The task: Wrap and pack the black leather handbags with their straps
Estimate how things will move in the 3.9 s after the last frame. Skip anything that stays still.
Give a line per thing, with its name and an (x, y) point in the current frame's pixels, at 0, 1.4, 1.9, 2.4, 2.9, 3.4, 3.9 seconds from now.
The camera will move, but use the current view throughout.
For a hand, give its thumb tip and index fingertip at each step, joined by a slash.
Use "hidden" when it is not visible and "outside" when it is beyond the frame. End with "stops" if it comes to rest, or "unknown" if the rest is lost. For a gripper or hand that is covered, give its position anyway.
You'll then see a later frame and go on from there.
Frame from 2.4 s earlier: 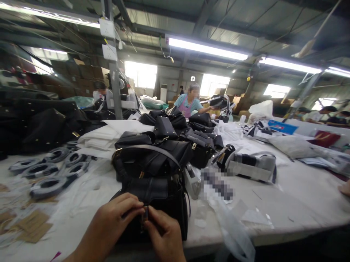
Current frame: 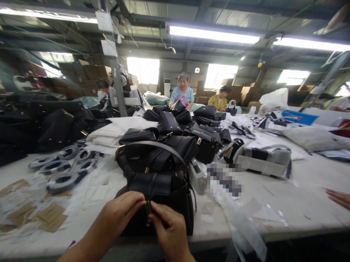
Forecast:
black leather handbag with buckled strap: (155, 200) (150, 202) (146, 200) (150, 196) (141, 202) stops
left hand: (143, 202)/(145, 203) outside unknown
right hand: (152, 216)/(148, 203) (152, 183)/(145, 193) (153, 176)/(147, 187) (177, 218)/(187, 189) (172, 198)/(179, 182) (167, 191)/(172, 176) (114, 211)/(116, 190)

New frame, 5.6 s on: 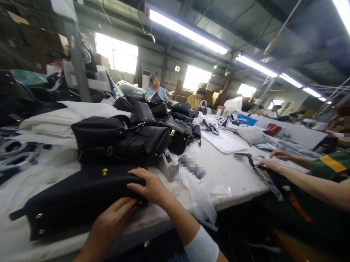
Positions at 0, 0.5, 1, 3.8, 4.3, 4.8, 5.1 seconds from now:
black leather handbag with buckled strap: (85, 198) (111, 184) (104, 189) (103, 191) (46, 210) (76, 213) (78, 212)
right hand: (127, 188)/(127, 173) (125, 189)/(127, 172) (126, 188)/(127, 173) (143, 188)/(145, 171) (42, 189)/(37, 181) (96, 189)/(84, 185) (66, 210)/(69, 199)

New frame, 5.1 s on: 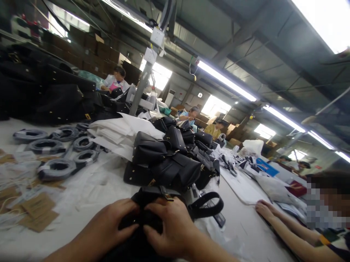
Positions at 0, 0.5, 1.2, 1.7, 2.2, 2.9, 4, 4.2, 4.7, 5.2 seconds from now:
black leather handbag with buckled strap: (147, 233) (141, 238) (146, 239) (152, 237) (150, 240) (165, 257) (160, 226) (155, 224) (156, 224) (158, 221)
left hand: (134, 224)/(139, 217) (134, 220)/(137, 220) (151, 191)/(142, 199) (150, 217)/(156, 204) (156, 205)/(155, 201) (159, 206)/(157, 201) (149, 197)/(149, 189) (148, 193)/(147, 186) (141, 187)/(142, 185) (145, 193)/(143, 193)
right hand: (145, 230)/(144, 218) (143, 223)/(144, 214) (142, 221)/(140, 205) (161, 214)/(156, 204) (174, 179)/(171, 172) (194, 167)/(197, 141) (138, 204)/(144, 181) (140, 204)/(142, 183) (154, 185)/(152, 174) (144, 191)/(144, 187)

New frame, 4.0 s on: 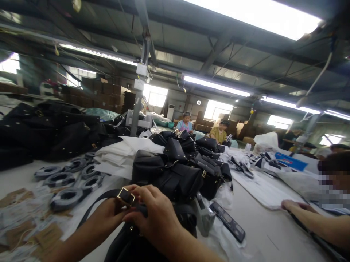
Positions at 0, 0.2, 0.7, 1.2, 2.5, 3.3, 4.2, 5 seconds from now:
black leather handbag with buckled strap: (148, 239) (146, 238) (144, 237) (146, 234) (135, 239) (151, 229) (128, 228) (136, 222)
translucent plastic strap sleeve: hidden hidden hidden hidden hidden hidden (92, 213) (82, 210)
left hand: (137, 210)/(140, 202) (138, 207)/(138, 200) (130, 201)/(135, 200) (134, 207)/(135, 208) (140, 206)/(134, 203) (142, 206)/(144, 199) (84, 212)/(80, 212) (87, 187)/(83, 189)
right hand: (125, 217)/(130, 194) (131, 219)/(132, 197) (139, 197)/(137, 187) (131, 204)/(131, 200) (147, 200)/(137, 193) (178, 144)/(175, 150) (157, 180)/(156, 179) (163, 188)/(163, 175)

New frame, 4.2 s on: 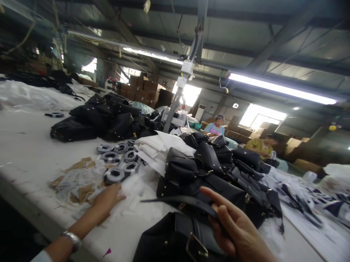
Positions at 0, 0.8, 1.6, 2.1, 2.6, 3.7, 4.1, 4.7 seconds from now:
black leather handbag with buckled strap: (175, 244) (182, 239) outside outside outside hidden hidden (166, 259)
translucent plastic strap sleeve: (129, 195) (122, 190) (121, 190) (155, 209) (144, 234) (137, 215) (136, 213) (144, 167)
left hand: (124, 193)/(121, 190) (128, 171)/(125, 172) (133, 175)/(117, 151) (160, 197)/(135, 170) (154, 212)/(155, 208) (138, 173)/(141, 171) (144, 177)/(143, 174) (166, 187)/(162, 181)
right hand: (215, 201)/(201, 192) (217, 211)/(209, 190) (190, 209)/(171, 208) (172, 213)/(158, 212) (176, 204)/(165, 204) unknown

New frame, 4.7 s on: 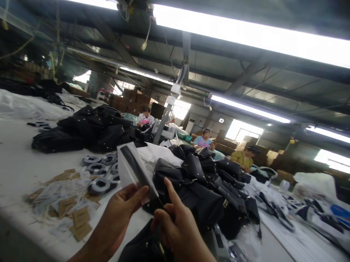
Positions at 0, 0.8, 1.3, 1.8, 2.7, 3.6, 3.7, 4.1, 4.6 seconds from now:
black leather handbag with buckled strap: (147, 247) (152, 239) (161, 239) (163, 240) (160, 242) (164, 242) (167, 245) (174, 261) outside
translucent plastic strap sleeve: (133, 171) (131, 167) (125, 163) (142, 184) (132, 184) (135, 170) (136, 163) (149, 165) (153, 201)
left hand: (150, 186)/(147, 183) (147, 172)/(148, 169) (157, 175)/(164, 174) (167, 183)/(168, 176) (128, 178)/(131, 170) (102, 143)/(115, 142) (99, 125)/(115, 128) unknown
right hand: (155, 211)/(166, 181) (159, 197)/(164, 176) (174, 177)/(168, 168) (168, 181)/(166, 170) (164, 190)/(164, 201) (169, 180)/(168, 194) (171, 181)/(167, 194) (180, 224)/(171, 209) (178, 204)/(173, 204)

